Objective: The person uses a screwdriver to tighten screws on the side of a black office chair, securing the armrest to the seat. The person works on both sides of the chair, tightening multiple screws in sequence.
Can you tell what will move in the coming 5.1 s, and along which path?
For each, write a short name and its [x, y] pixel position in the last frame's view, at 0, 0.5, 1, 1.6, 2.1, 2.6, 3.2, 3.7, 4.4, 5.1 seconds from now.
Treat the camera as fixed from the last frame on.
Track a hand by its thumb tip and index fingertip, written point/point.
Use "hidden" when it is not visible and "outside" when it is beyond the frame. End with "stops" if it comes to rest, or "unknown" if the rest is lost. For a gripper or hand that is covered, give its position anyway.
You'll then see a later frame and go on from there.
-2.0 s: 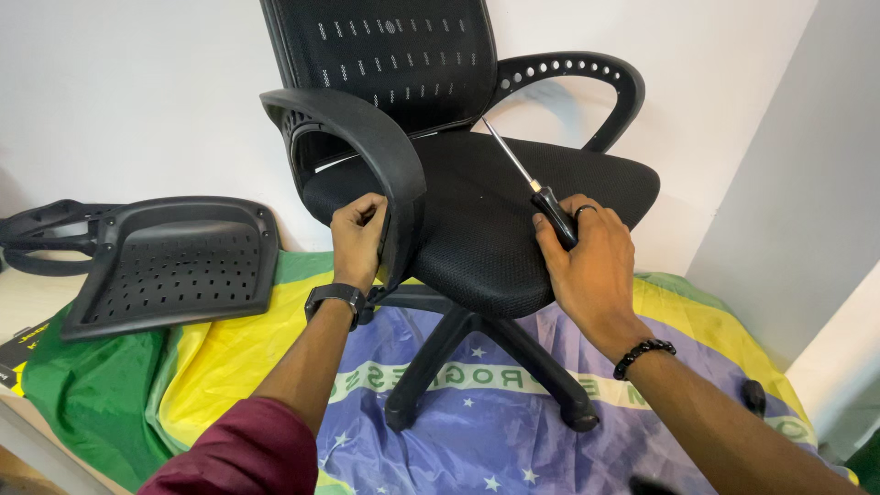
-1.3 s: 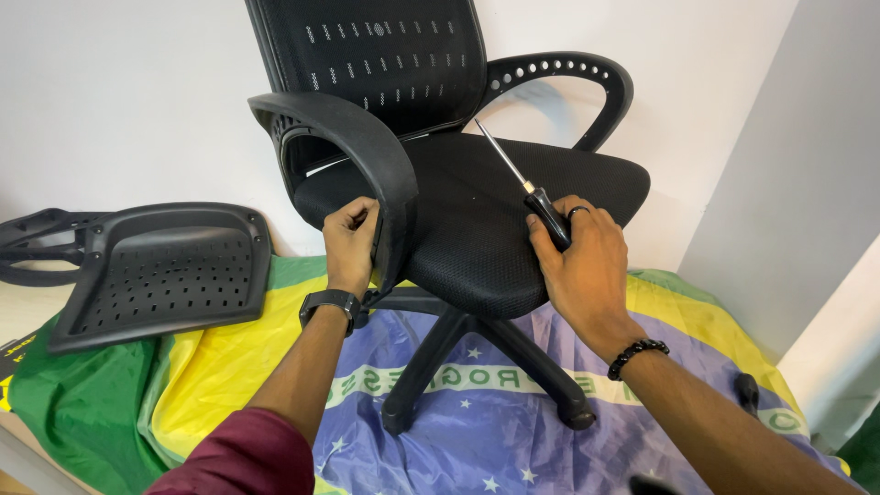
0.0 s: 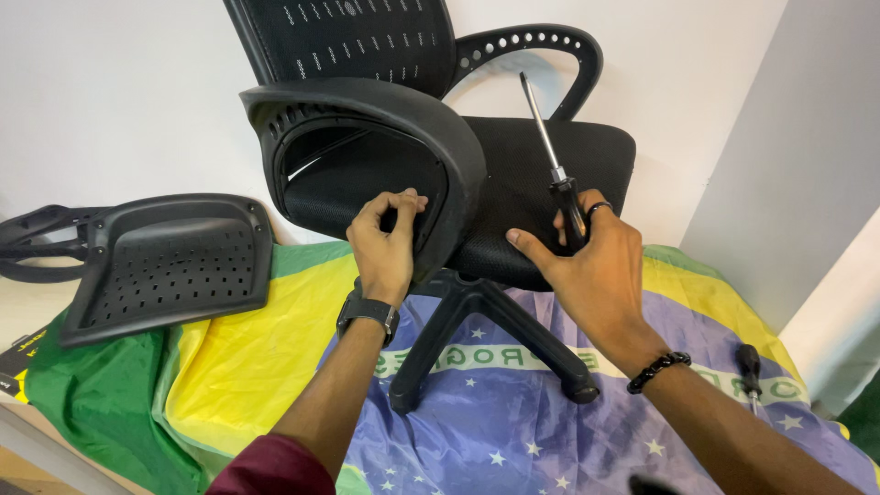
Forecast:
black office chair: [440, 193] [440, 194] [445, 197] [443, 194] [441, 194] [449, 192] [468, 194] [468, 199] [473, 198] [484, 197]
long black-handled screwdriver: [558, 175] [610, 173] [681, 193] [681, 209] [688, 209] [699, 205] [706, 184] [615, 199] [741, 182] [773, 158]
left hand: [409, 196]/[419, 209] [333, 198]/[332, 203] [308, 222]/[278, 223] [311, 219]/[267, 201] [312, 215]/[269, 175] [325, 220]/[269, 185] [400, 252]/[289, 211] [466, 269]/[360, 233] [601, 320]/[550, 235] [300, 132]/[250, 126]
right hand: [512, 237]/[567, 237] [558, 224]/[614, 234] [591, 248]/[645, 255] [594, 253]/[646, 260] [595, 249]/[648, 257] [611, 242]/[658, 251] [640, 194]/[657, 229] [542, 236]/[573, 253] [612, 224]/[680, 245] [670, 212]/[721, 218]

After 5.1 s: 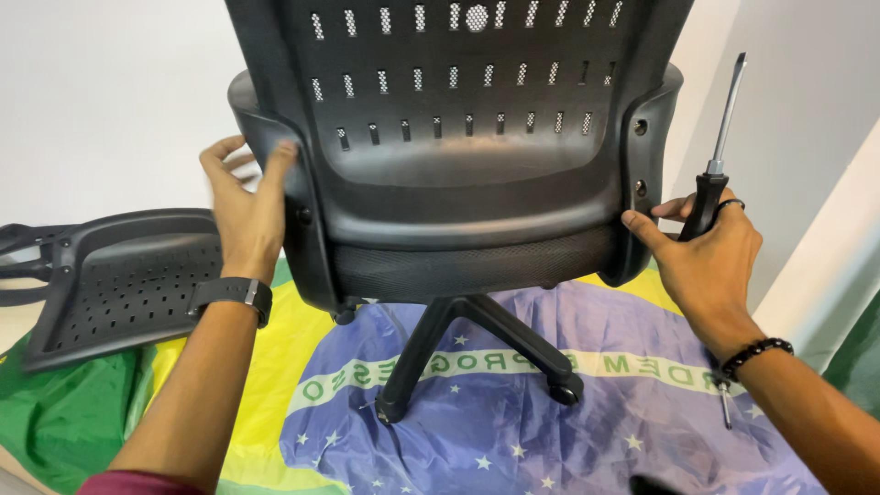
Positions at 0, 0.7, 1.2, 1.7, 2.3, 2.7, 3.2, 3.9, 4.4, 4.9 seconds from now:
long black-handled screwdriver: [716, 166] [517, 158] [479, 203] [467, 205] [467, 174] [456, 190] [460, 180] [470, 186] [462, 192] [455, 194]
left hand: [287, 148]/[238, 143] [405, 177]/[337, 160] [393, 163]/[227, 130] [396, 179]/[363, 159] [397, 176]/[374, 164] [391, 172]/[380, 169] stops
right hand: [630, 217]/[676, 221] [546, 190]/[543, 215] [505, 229]/[506, 206] [479, 213]/[506, 254] [495, 203]/[493, 161] [460, 197]/[482, 226] [473, 193]/[500, 179] [477, 212]/[478, 177] [466, 202]/[474, 217] [463, 231]/[457, 156]

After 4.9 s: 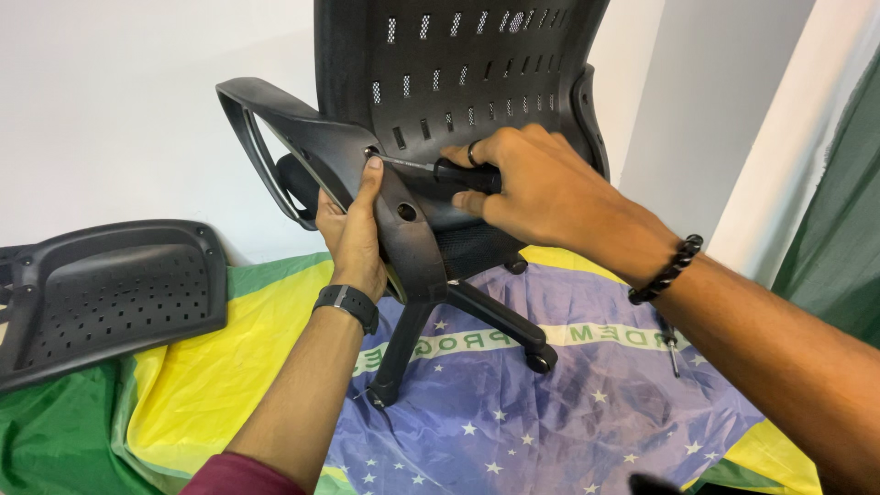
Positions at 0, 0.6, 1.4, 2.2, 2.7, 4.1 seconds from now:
right hand: [449, 200]/[439, 140] [471, 203]/[449, 155] [448, 192]/[457, 141] [456, 159]/[460, 211] [448, 184]/[466, 157] [454, 157]/[456, 192]

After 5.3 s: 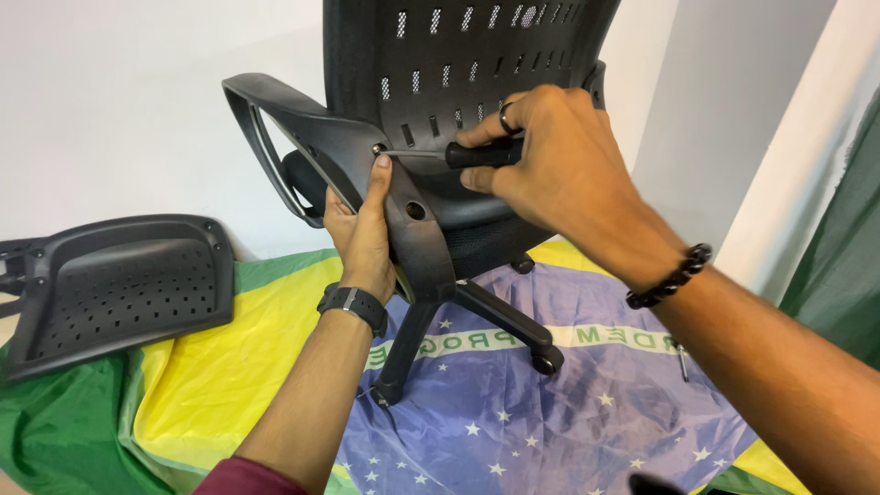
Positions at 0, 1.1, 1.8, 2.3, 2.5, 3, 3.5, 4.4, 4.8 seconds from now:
long black-handled screwdriver: [452, 155] [449, 168] [450, 164] [448, 171] stops
right hand: [465, 177]/[464, 128] [473, 191]/[485, 158] [474, 177]/[484, 156] [453, 174]/[464, 199] [459, 155]/[464, 191] [458, 197]/[451, 160] [458, 179]/[473, 182] [463, 194]/[471, 174] [457, 193]/[445, 155]

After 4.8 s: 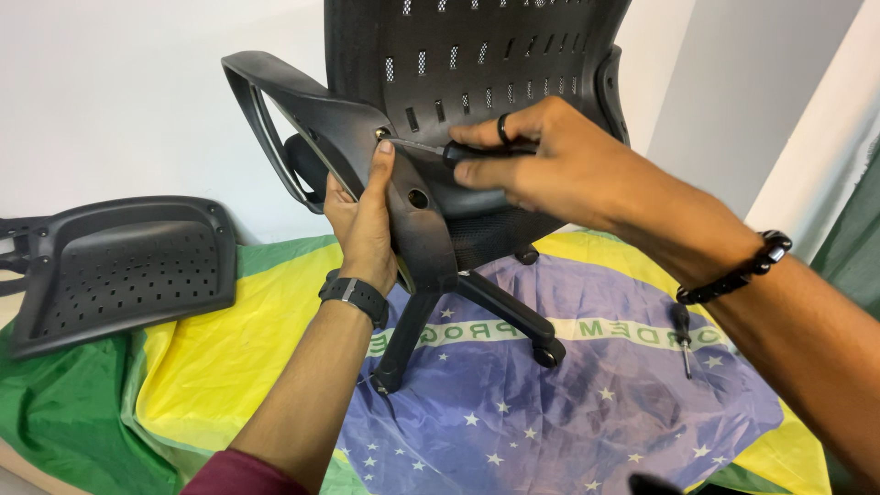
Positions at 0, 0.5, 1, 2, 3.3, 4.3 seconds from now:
right hand: [464, 179]/[453, 141] [473, 162]/[488, 178] [454, 154]/[461, 180] [462, 150]/[475, 184] [459, 176]/[455, 122] [453, 168]/[437, 127]

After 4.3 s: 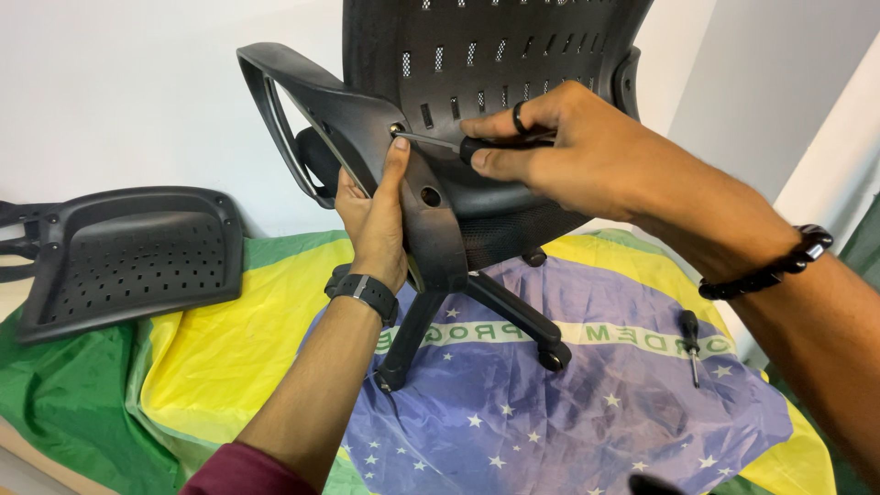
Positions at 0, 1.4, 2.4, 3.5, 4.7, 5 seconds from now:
left hand: [401, 144]/[384, 144] [400, 136]/[397, 132] stops
right hand: [471, 166]/[456, 125] [487, 154]/[497, 190] [488, 164]/[481, 108] [481, 141]/[462, 138] [494, 153]/[512, 150] [480, 140]/[497, 116]

